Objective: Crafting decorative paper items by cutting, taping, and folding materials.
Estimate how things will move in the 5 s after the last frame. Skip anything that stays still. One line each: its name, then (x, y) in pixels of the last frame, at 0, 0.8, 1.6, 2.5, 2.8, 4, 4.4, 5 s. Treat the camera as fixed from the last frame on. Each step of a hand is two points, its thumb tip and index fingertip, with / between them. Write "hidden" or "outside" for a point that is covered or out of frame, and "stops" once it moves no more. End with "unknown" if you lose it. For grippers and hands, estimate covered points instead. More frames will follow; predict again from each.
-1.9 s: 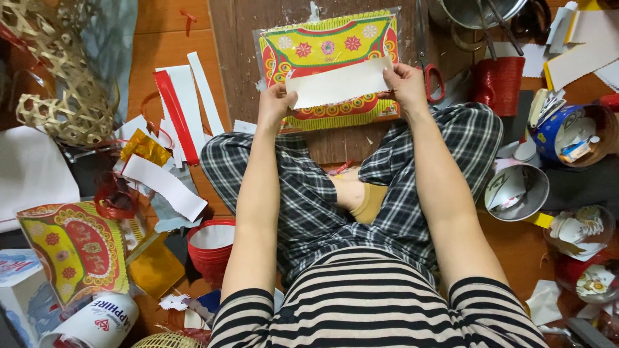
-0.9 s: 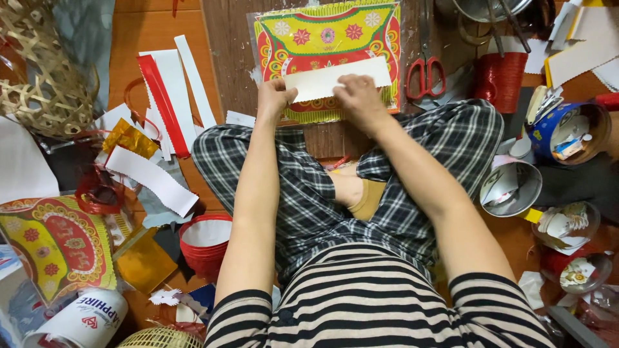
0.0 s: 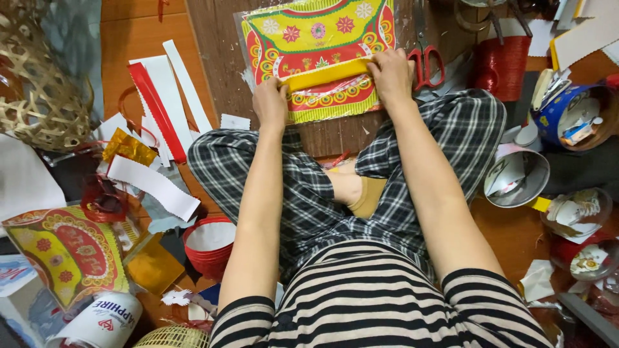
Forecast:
yellow paper strip with white back: (327, 74) (333, 74) (332, 75) (289, 76) (304, 68) (260, 104) (260, 111) (254, 100)
black-handled scissors: hidden hidden hidden outside outside (296, 141) (292, 140) (289, 146)
left hand: (284, 87)/(280, 90) (294, 94)/(294, 79) (292, 95)/(279, 91) (326, 69)/(320, 55) (325, 42)/(323, 40) (236, 125)/(251, 128) (237, 129)/(256, 129) (235, 127)/(254, 136)
right hand: (366, 63)/(370, 64) (370, 63)/(375, 54) (373, 89)/(375, 67) outside outside (283, 190)/(281, 130) (277, 181)/(279, 133) (274, 190)/(277, 139)

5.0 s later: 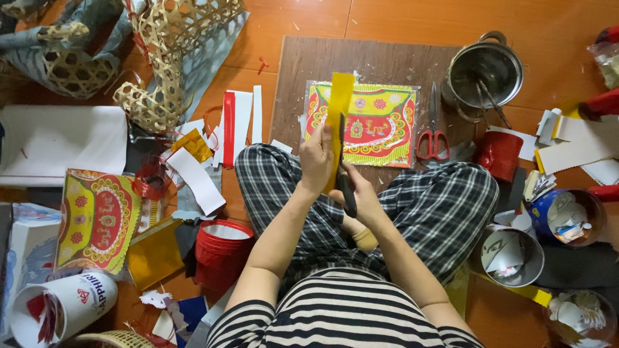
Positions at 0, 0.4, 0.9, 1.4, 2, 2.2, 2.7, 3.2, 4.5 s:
yellow paper strip with white back: (338, 126) (330, 130) (332, 132) (329, 128) (323, 133) (306, 122) (263, 149) (273, 153) (273, 153)
black-handled scissors: (343, 172) (340, 172) (340, 171) (339, 171) (338, 176) (352, 191) (562, 141) (536, 138) (536, 138)
left hand: (330, 125)/(332, 143) (322, 127)/(328, 132) (323, 122)/(330, 133) (320, 123)/(330, 140) (314, 116)/(330, 122) (312, 121)/(309, 109) (251, 186)/(256, 176) (241, 178)/(245, 180) (299, 141)/(305, 130)
right hand: (325, 196)/(338, 162) (320, 195)/(336, 160) (322, 194)/(338, 163) (324, 196)/(338, 164) (325, 204)/(337, 170) (343, 216)/(346, 178) (549, 168)/(564, 153) (559, 145)/(568, 137) (412, 148)/(410, 148)

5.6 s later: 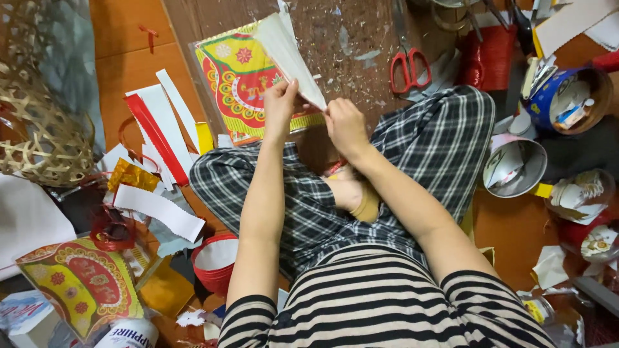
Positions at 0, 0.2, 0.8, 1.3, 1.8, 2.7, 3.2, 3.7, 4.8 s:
plastic pack of yellow and red decorated sheets: (259, 79) (258, 77) (255, 80) (283, 76) (296, 81) (311, 62) (325, 61) (341, 71) (317, 62)
left hand: (292, 81)/(298, 88) (290, 79)/(296, 85) (276, 75)/(283, 86) (315, 106)/(317, 98) (300, 105)/(258, 92) (274, 98)/(265, 86) (296, 112)/(284, 92) (303, 113)/(287, 89) (295, 102)/(288, 85)
right hand: (324, 114)/(329, 114) (314, 115)/(326, 116) (327, 129)/(324, 125) (337, 92)/(337, 89) (302, 120)/(304, 119) (299, 121)/(299, 117) (301, 118)/(300, 98) (323, 96)/(321, 98) (553, 100)/(565, 92)

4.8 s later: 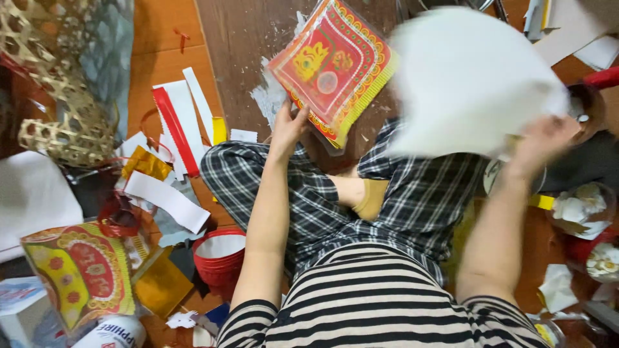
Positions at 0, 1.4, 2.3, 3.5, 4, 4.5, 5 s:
plastic pack of yellow and red decorated sheets: (331, 72) (333, 81) (338, 67) (336, 71) (338, 73) (335, 71) (327, 53)
white scalloped paper sheet: (474, 82) (543, 131) stops
right hand: (546, 117)/(557, 110) (343, 140)/(346, 117) (316, 126)/(310, 105) (333, 118)/(332, 110) (334, 116)/(332, 112) (332, 111)/(334, 105) (217, 248)/(203, 252)

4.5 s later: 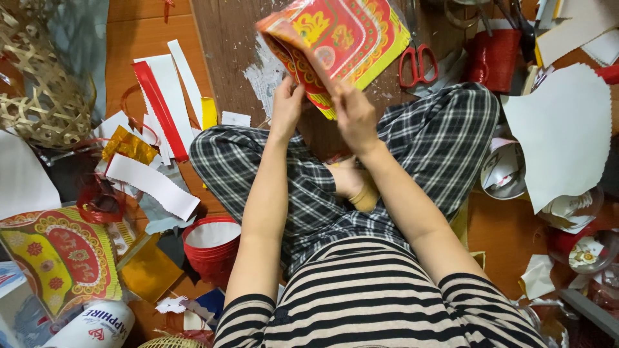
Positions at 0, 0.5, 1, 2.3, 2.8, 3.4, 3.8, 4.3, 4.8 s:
plastic pack of yellow and red decorated sheets: (337, 48) (329, 28) (320, 8) (347, 19) (347, 30) (344, 31) (344, 30) (372, 30) (347, 32)
white scalloped paper sheet: hidden hidden hidden hidden hidden hidden hidden (353, 51) (556, 126)
stack of red decorated sheets with yellow fringe: hidden (188, 141) (191, 47) (210, 30) stops
left hand: (301, 80)/(302, 72) (308, 82)/(312, 75) (308, 77)/(311, 69) (313, 78)/(311, 62) (307, 77)/(302, 61) (312, 72)/(301, 65) (314, 75)/(303, 73) (303, 76)/(303, 77) (298, 71)/(308, 76)
right hand: (332, 95)/(335, 89) (206, 245)/(191, 249) (134, 73)/(112, 65) (318, 91)/(324, 79) (330, 90)/(331, 86) (326, 91)/(326, 90) (327, 90)/(330, 88) (411, 113)/(422, 101) (584, 184)/(610, 180)

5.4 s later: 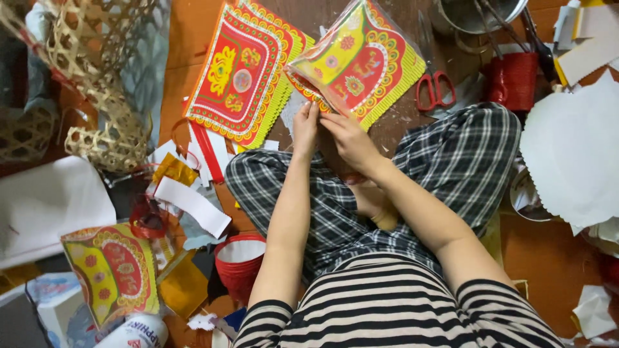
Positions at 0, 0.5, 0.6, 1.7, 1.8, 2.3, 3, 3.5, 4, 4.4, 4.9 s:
plastic pack of yellow and red decorated sheets: (358, 66) (370, 71) (377, 70) (387, 64) (387, 64) (362, 68) (349, 68) (347, 63) (351, 79) (349, 28) (349, 28)
thin bunch of red decorated sheets: hidden hidden hidden hidden hidden hidden (311, 99) (293, 156) (418, 27) (375, 73) (373, 81)
left hand: (315, 102)/(317, 100) (317, 100)/(320, 99) (321, 96)/(322, 98) (334, 94)/(328, 86) (332, 96)/(325, 89) (324, 106)/(312, 101) (338, 114)/(331, 98) (312, 111)/(312, 97) (317, 104)/(316, 107) (327, 110)/(316, 99) (320, 107)/(320, 96)
right hand: (335, 130)/(323, 120) (342, 137)/(347, 135) (350, 134)/(352, 134) (358, 121)/(352, 121) (361, 121)/(357, 117) (354, 127)/(355, 125) (330, 138)/(337, 139) (408, 157)/(389, 183) (403, 63)/(386, 42) (354, 103)/(358, 97) (360, 120)/(358, 121)

